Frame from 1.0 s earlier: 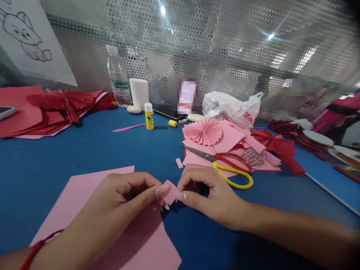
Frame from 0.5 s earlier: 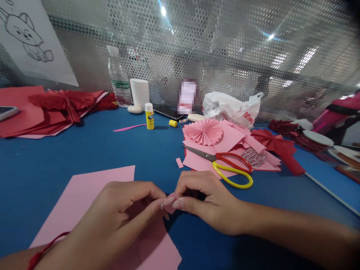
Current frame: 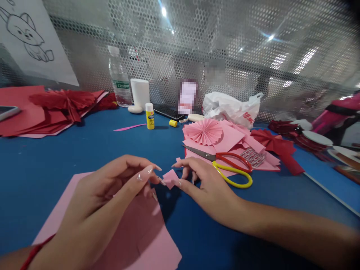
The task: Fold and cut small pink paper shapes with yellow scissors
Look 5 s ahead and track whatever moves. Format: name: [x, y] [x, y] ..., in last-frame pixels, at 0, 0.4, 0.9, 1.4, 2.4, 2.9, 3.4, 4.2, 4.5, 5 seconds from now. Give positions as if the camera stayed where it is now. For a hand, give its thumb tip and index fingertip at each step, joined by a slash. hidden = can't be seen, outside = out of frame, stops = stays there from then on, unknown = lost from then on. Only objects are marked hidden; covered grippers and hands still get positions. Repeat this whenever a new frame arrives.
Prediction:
small pink paper square: [171, 179] hidden hidden hidden hidden hidden hidden [181, 191] [180, 194] [180, 196]
small pink paper square: [171, 179] [170, 179] [169, 179] [167, 177] [169, 177] [169, 178] [167, 176] [167, 180] [167, 180] [170, 188]
left hand: [150, 172]/[156, 176] [150, 171]/[152, 169] [154, 173]/[156, 172] [156, 174]/[159, 174] [155, 174]/[158, 177] [159, 176]/[160, 180] [156, 174]/[160, 178] [156, 174]/[161, 179] stops
right hand: [176, 180]/[175, 172] [163, 217]/[162, 180] [160, 243]/[169, 183] [158, 225]/[162, 192] [166, 217]/[165, 196] [168, 214]/[165, 188] [170, 205]/[165, 189] [179, 190]/[166, 177] [179, 187]/[167, 176] [176, 190]/[168, 184]

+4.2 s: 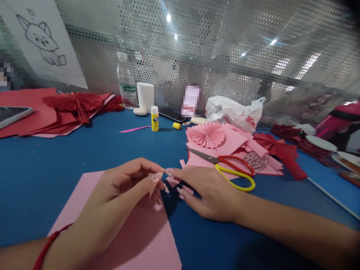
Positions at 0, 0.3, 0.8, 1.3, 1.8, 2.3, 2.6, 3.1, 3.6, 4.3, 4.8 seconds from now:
small pink paper square: [186, 192] [185, 195] [185, 196] [188, 195] [187, 195] [187, 195] [186, 196] [177, 189] [174, 190] [177, 192] [178, 194]
small pink paper square: [173, 181] [173, 181] [177, 188] stops
left hand: [164, 174]/[167, 180] [164, 174]/[167, 181] [164, 176]/[167, 181] [164, 175]/[168, 180] [166, 175]/[168, 180] [164, 175]/[167, 182] [167, 176]/[169, 182] [164, 173]/[167, 178] [163, 171]/[164, 174] [163, 170]/[164, 172] [166, 173]/[164, 175]
right hand: [184, 191]/[172, 178] [184, 188]/[173, 177] [182, 190]/[174, 185] [192, 183]/[182, 181] [190, 183]/[182, 182] [195, 202]/[185, 191] [197, 198]/[189, 200] [183, 183]/[174, 184] [186, 199]/[173, 197] [185, 202]/[170, 178] [186, 198]/[174, 168]

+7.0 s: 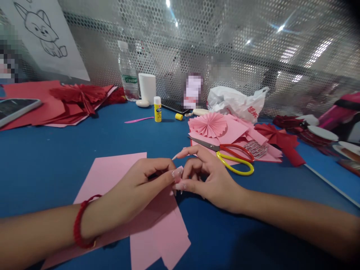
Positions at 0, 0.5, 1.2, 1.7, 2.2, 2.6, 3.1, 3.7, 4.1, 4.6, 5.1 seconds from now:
left hand: [183, 170]/[178, 190] [183, 169]/[168, 189] [186, 178]/[175, 196] [182, 179]/[176, 193] [178, 180]/[175, 196] [180, 178]/[176, 193] [180, 179]/[178, 194] [176, 185]/[180, 196] [176, 186]/[182, 198] [185, 187]/[184, 194] [183, 185]/[187, 192]
right hand: [172, 191]/[177, 161] [192, 183]/[185, 175] [186, 185]/[186, 186] [184, 182]/[185, 182] [179, 180]/[184, 178] [181, 178]/[186, 177] [181, 178]/[185, 176] [181, 180]/[186, 178] [183, 178]/[187, 178] stops

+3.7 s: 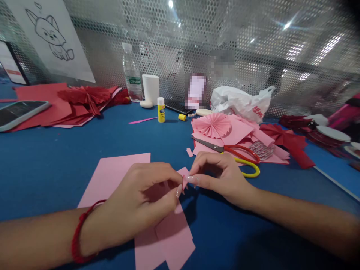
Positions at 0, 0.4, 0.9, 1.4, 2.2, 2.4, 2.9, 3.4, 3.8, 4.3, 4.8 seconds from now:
left hand: [181, 187]/[185, 198] [180, 188]/[186, 200] [189, 190]/[188, 197] [187, 187]/[191, 194] [187, 189]/[187, 196] [187, 194]/[187, 201] [192, 191]/[189, 198] [192, 186]/[187, 197] [192, 186]/[190, 200] [192, 192]/[180, 204] [194, 201]/[185, 203]
right hand: [185, 182]/[191, 180] [187, 180]/[191, 180] [189, 183]/[190, 182] [189, 183]/[191, 182] [183, 181]/[190, 187] [185, 183]/[191, 193] [191, 177]/[195, 189] [191, 176]/[193, 188] [191, 177]/[192, 187] [186, 181]/[188, 193] [189, 172]/[195, 186]

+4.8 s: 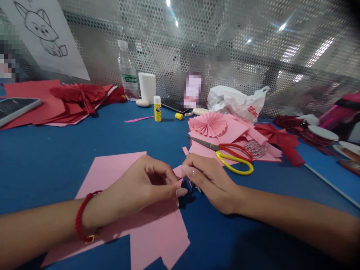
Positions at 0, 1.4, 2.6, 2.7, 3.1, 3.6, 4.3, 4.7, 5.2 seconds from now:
small pink paper square: [179, 184] [178, 191] [180, 190] [179, 191] [181, 192] [180, 195] [182, 202] [183, 201] [180, 191]
left hand: [188, 198]/[179, 199] [188, 199]/[175, 206] [186, 193]/[178, 207] [183, 192]/[179, 205] [183, 192]/[185, 200] [184, 198]/[184, 203] [186, 195]/[181, 209] [187, 193]/[179, 205] [177, 185]/[176, 198]
right hand: [183, 169]/[189, 183] [176, 184]/[187, 192] [191, 191]/[190, 188] [182, 196]/[185, 180] [184, 191]/[186, 192] [198, 202]/[186, 201] [203, 208]/[185, 205] [205, 206]/[188, 202] [187, 192]/[184, 194]

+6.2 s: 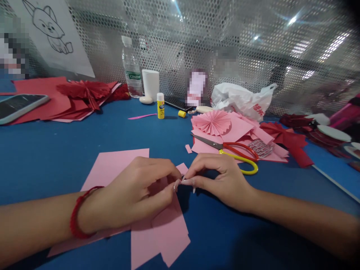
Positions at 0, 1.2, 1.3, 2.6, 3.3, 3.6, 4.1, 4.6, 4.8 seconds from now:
small pink paper square: [182, 181] [183, 180] [182, 181] hidden [181, 190] [179, 193] [182, 192] [178, 195] [180, 195]
left hand: [173, 183]/[180, 189] [179, 182]/[180, 190] [181, 187]/[181, 190] [183, 191]/[176, 202] [193, 196]/[185, 205] [190, 197]/[184, 206] [191, 202]/[179, 208] [193, 201]/[181, 211] [193, 202]/[182, 208]
right hand: [182, 182]/[186, 182] [184, 179]/[185, 182] [184, 181]/[185, 183] [181, 191]/[188, 197] [182, 190]/[185, 192] [179, 191]/[184, 192] [186, 175]/[195, 192] [175, 190]/[187, 199] [179, 189]/[192, 197]

